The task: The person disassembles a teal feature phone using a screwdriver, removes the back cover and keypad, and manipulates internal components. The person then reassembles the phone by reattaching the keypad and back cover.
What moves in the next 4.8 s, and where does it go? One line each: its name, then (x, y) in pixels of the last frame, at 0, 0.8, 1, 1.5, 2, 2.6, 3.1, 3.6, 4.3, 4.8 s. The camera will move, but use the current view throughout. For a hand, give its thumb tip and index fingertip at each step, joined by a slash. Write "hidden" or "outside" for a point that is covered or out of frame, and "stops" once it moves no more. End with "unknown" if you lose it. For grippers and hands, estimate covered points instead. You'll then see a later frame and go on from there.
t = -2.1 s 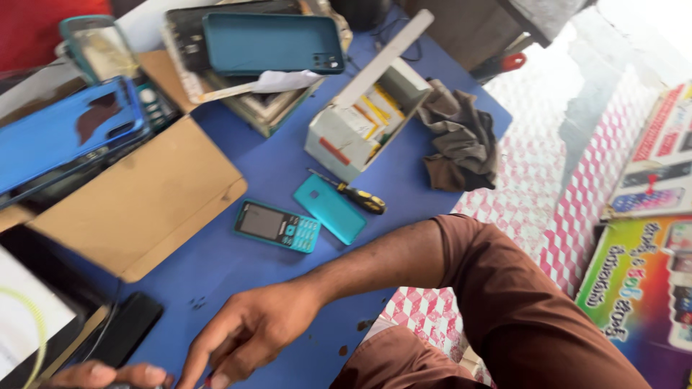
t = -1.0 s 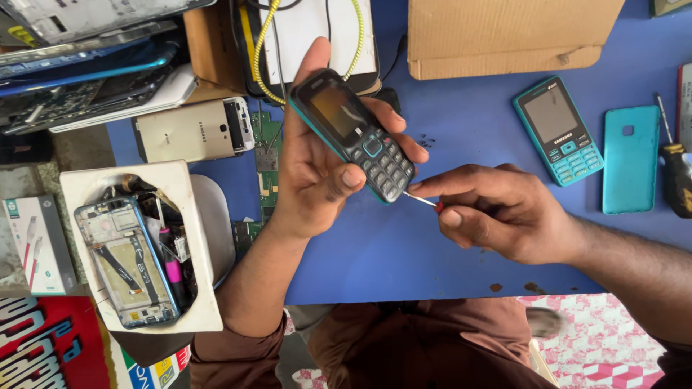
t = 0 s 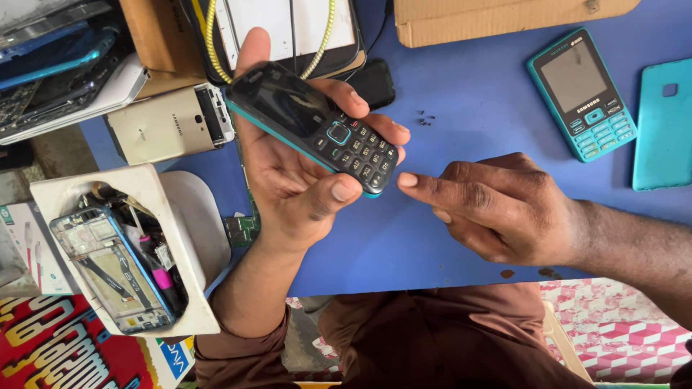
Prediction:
black phone front cover with keypad: (313, 129) (323, 140) (325, 141) (337, 155) (341, 158) (336, 157) (334, 150) (321, 145) (332, 139) (337, 138)
teal phone body with circuit board: (307, 136) (318, 147) (321, 147) (332, 162) (338, 162) (333, 162) (330, 155) (318, 151) (329, 146) (334, 144)
left hand: (357, 187)/(256, 42) (362, 194)/(270, 52) (364, 196)/(275, 61) (366, 218)/(289, 72) (378, 224)/(291, 72) (383, 220)/(286, 66) (376, 211)/(274, 57) (380, 205)/(241, 60) (390, 211)/(261, 53) (388, 201)/(263, 47)
right hand: (438, 207)/(411, 172) (438, 200)/(415, 173) (449, 196)/(416, 177) (441, 197)/(420, 194) (445, 200)/(425, 194) (441, 204)/(424, 189) (447, 213)/(421, 199) (443, 208)/(412, 189) (440, 202)/(427, 181) (446, 202)/(426, 176)

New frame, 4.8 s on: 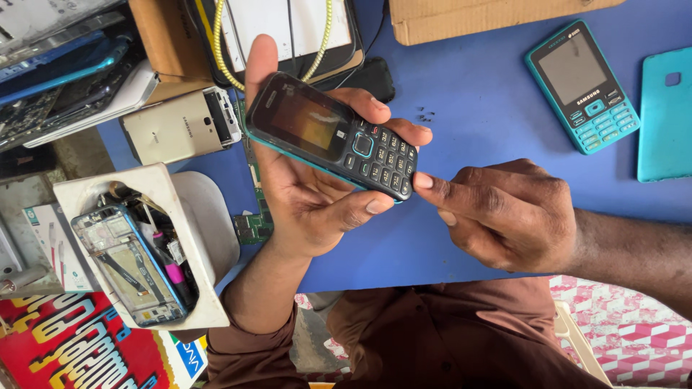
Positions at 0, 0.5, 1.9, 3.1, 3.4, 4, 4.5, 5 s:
black phone front cover with keypad: (332, 136) (316, 126) (327, 117) (336, 125) (341, 128) (325, 119) (318, 117) (318, 119)
teal phone body with circuit board: (329, 143) (312, 132) (324, 122) (335, 127) (339, 131) (322, 122) (317, 119) (316, 121)
red and black screwdriver: hidden (451, 186) (460, 176) (456, 186) (452, 184) (468, 183) (464, 179) (463, 182)
left hand: (381, 198)/(260, 49) (357, 186)/(257, 39) (374, 177)/(254, 34) (365, 196)/(278, 27) (360, 191)/(294, 36) (364, 185)/(259, 27) (345, 182)/(283, 33) (349, 187)/(293, 47)
right hand: (445, 200)/(423, 174) (449, 185)/(429, 161) (444, 180)/(435, 146) (446, 187)/(436, 158) (446, 185)/(436, 154) (452, 187)/(436, 162) (448, 185)/(431, 153) (450, 185)/(429, 159)

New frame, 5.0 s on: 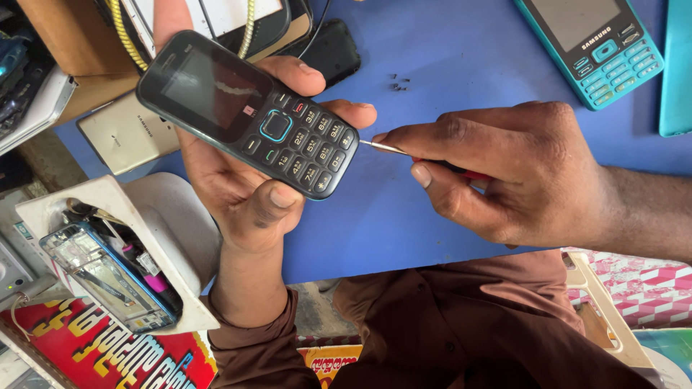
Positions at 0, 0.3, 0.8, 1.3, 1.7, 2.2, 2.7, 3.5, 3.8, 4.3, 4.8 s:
black phone front cover with keypad: (250, 115) (253, 118) (270, 126) (279, 126) (274, 147) (279, 144) (283, 160) (276, 142) (284, 170) (267, 175) (257, 177)
teal phone body with circuit board: (249, 117) (251, 121) (268, 130) (279, 130) (273, 150) (276, 149) (279, 165) (277, 132) (278, 158) (271, 151) (264, 151)
red and black screwdriver: (435, 164) (430, 166) (434, 168) (424, 158) (421, 167) (438, 143) (437, 153) (436, 154) (427, 156) (403, 161) (411, 162)
left hand: (291, 188)/(215, 34) (307, 199)/(216, 39) (310, 198)/(196, 22) (295, 198)/(227, 25) (310, 222)/(202, 26) (332, 220)/(201, 48) (328, 238)/(219, 71) (268, 165)/(299, 107) (259, 198)/(294, 129) (316, 171)/(269, 97) (309, 174)/(270, 86)
right hand: (422, 169)/(393, 142) (422, 176)/(398, 157) (419, 173)/(404, 153) (420, 163)/(398, 135) (415, 169)/(398, 147) (444, 147)/(410, 141) (435, 153)/(421, 134) (430, 160)/(414, 136) (430, 164)/(416, 147) (434, 162)/(405, 156) (432, 156)/(408, 154)

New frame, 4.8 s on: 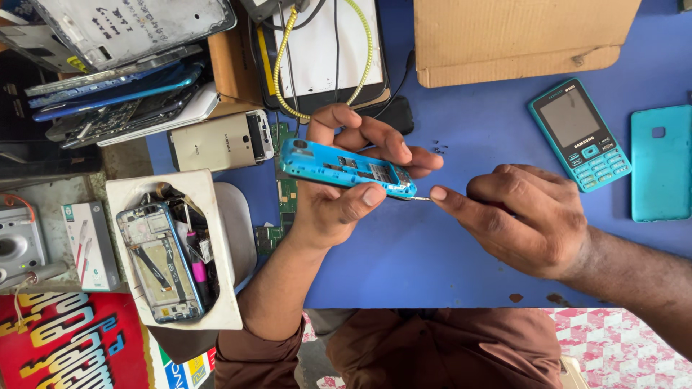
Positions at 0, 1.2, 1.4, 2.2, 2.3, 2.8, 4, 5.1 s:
black phone front cover with keypad: (335, 186) (339, 179) (339, 176) (352, 143) (355, 141) (368, 139) (378, 161) (390, 167)
teal phone body with circuit board: (346, 169) (349, 165) (348, 164) (359, 136) (362, 135) (375, 133) (381, 159) (394, 168)
red and black screwdriver: (438, 201) (473, 185) (471, 183) (447, 183) (450, 181) (472, 189) (462, 203) (459, 176)
left hand: (379, 190)/(359, 126) (398, 172)/(369, 141) (398, 168)/(371, 144) (404, 151)/(402, 158) (407, 150)/(405, 158) (411, 154)/(414, 160) (420, 187)/(372, 129) (406, 198)/(375, 136)
right hand: (451, 200)/(441, 193) (462, 181)/(443, 175) (462, 177)/(443, 172) (448, 193)/(439, 174) (454, 193)/(438, 174) (450, 188)/(435, 174) (452, 207)/(430, 194) (476, 181)/(449, 166)

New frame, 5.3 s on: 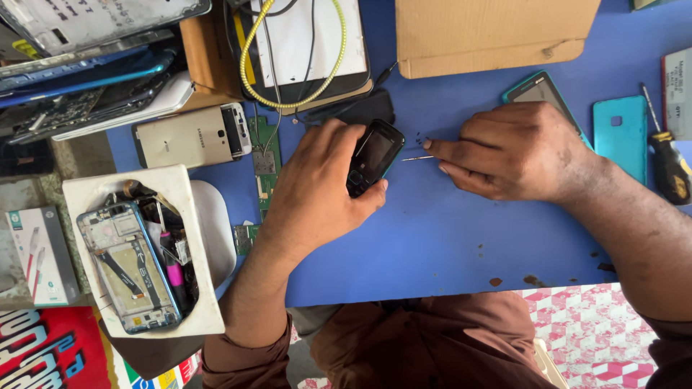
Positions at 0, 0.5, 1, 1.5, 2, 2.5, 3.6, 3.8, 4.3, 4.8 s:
black phone front cover with keypad: (372, 158) (372, 157) (375, 156) (372, 152) (399, 146) (423, 159) (419, 185) (413, 186) stops
red and black screwdriver: (437, 157) (432, 152) (432, 153) (441, 142) (489, 124) (487, 130) (464, 135) (463, 127) (478, 126) (472, 131)
left hand: (384, 186)/(360, 127) (383, 185)/(359, 126) (380, 187)/(364, 124) (383, 179)/(369, 112) (381, 156)/(408, 128) (412, 182)/(433, 142) (411, 169)/(408, 139) (403, 167)/(402, 141) (406, 167)/(404, 136) (402, 166)/(402, 133)
right hand: (449, 161)/(432, 149) (440, 158)/(432, 144) (442, 161)/(436, 147) (445, 150)/(442, 134) (453, 148)/(460, 111) (446, 151)/(454, 125) (438, 165)/(431, 128) (456, 151)/(432, 129) (441, 165)/(443, 132) (446, 162)/(434, 135)

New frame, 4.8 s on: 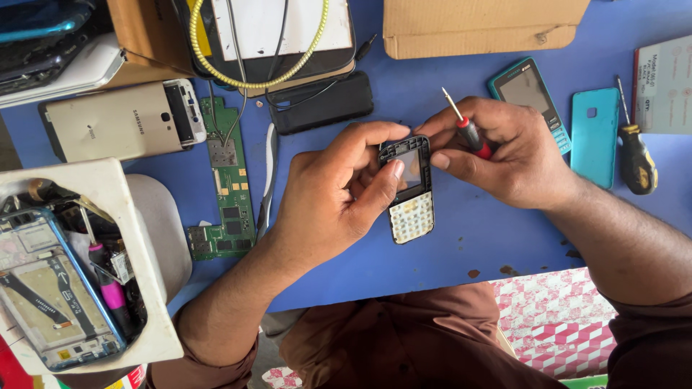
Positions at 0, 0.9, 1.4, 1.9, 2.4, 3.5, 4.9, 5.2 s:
black phone front cover with keypad: (409, 189) (388, 171) (387, 171) (420, 187) (436, 206) (498, 194) stops
red and black screwdriver: (467, 129) (470, 111) (471, 110) (527, 107) (514, 96) (580, 276) (561, 223) (611, 297)
left hand: (402, 169)/(402, 132) (382, 149)/(382, 118) (382, 151)/(382, 120) (413, 178)/(419, 138) (438, 225)/(436, 166) (382, 221)/(336, 195) (387, 256)/(336, 232) (377, 257)/(338, 235)
right hand: (439, 161)/(427, 132) (444, 133)/(434, 111) (444, 112)/(460, 94) (486, 97)/(492, 88) (485, 92)/(504, 64) (557, 276)/(536, 240) (545, 207)/(550, 199) (595, 288)/(598, 246)

